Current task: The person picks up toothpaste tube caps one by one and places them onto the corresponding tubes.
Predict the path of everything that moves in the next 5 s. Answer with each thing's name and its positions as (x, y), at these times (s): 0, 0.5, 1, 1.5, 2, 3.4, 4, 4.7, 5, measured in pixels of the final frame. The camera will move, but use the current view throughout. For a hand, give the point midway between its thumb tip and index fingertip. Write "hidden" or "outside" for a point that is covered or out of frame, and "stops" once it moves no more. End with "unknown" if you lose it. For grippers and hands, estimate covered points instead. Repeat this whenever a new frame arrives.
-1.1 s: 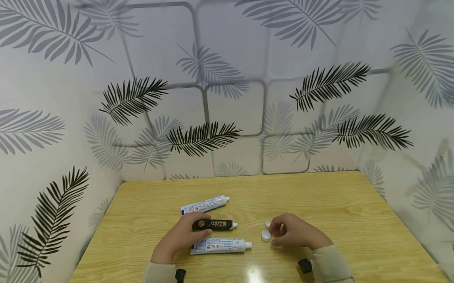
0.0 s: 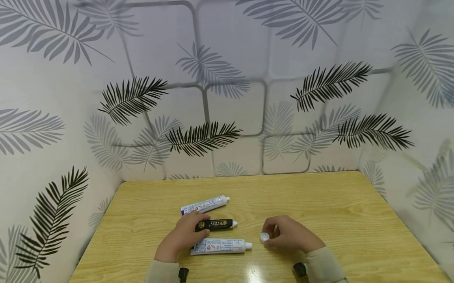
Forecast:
black toothpaste tube: (212, 225) (213, 225) (213, 226) (214, 225) (214, 226) (216, 224) (220, 222) (226, 225) (229, 227)
large white cap: (265, 237) (263, 236) (264, 232) (264, 230) (265, 228) (264, 222) (263, 222) (260, 225) (259, 225)
left hand: (213, 218) (212, 219) (212, 220) (212, 219) (213, 218) (221, 220) (225, 219) (231, 222) (233, 224)
right hand: (263, 232) (261, 230) (261, 227) (262, 225) (262, 223) (259, 216) (258, 216) (254, 219) (253, 220)

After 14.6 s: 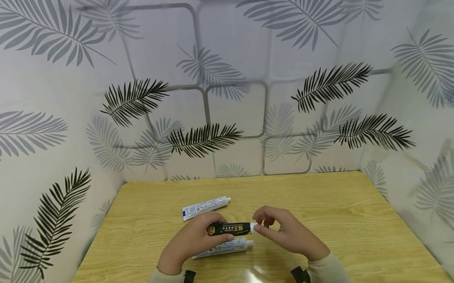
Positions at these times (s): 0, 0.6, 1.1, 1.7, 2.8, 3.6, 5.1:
black toothpaste tube: (229, 229) (228, 228) (228, 228) (229, 229) (229, 228) (226, 227) (220, 233)
large white cap: (254, 227) (254, 228) (255, 228) (255, 229) (255, 229) (251, 225) (243, 233)
left hand: (233, 225) (233, 225) (233, 225) (233, 226) (233, 225) (226, 222) (220, 227)
right hand: (252, 220) (252, 222) (252, 222) (252, 223) (252, 222) (252, 219) (264, 217)

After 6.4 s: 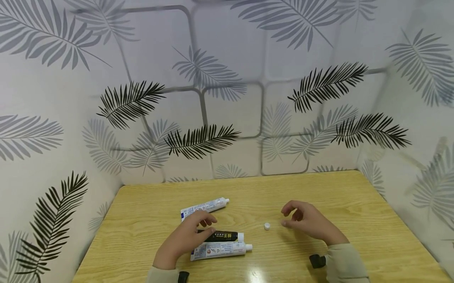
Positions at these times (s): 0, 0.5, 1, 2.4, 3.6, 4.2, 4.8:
white toothpaste tube: (205, 208) (205, 208) (205, 208) (207, 207) (209, 210) (213, 209) (222, 208)
small white cap: (267, 226) (267, 226) (267, 226) (267, 226) (262, 219) (261, 216) (260, 211)
left hand: (219, 218) (214, 214) (207, 206) (208, 200) (212, 207) (216, 203) (226, 202)
right hand: (278, 211) (277, 213) (277, 216) (264, 221) (258, 213) (257, 210) (257, 206)

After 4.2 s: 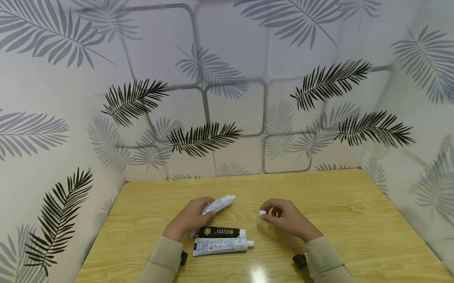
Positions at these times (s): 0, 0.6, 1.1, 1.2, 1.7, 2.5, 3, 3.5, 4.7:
white toothpaste tube: (215, 206) (224, 206) (230, 210) (231, 211) (233, 214) (234, 218) (232, 219) stops
left hand: (219, 201) (228, 200) (234, 204) (234, 206) (236, 207) (237, 211) stops

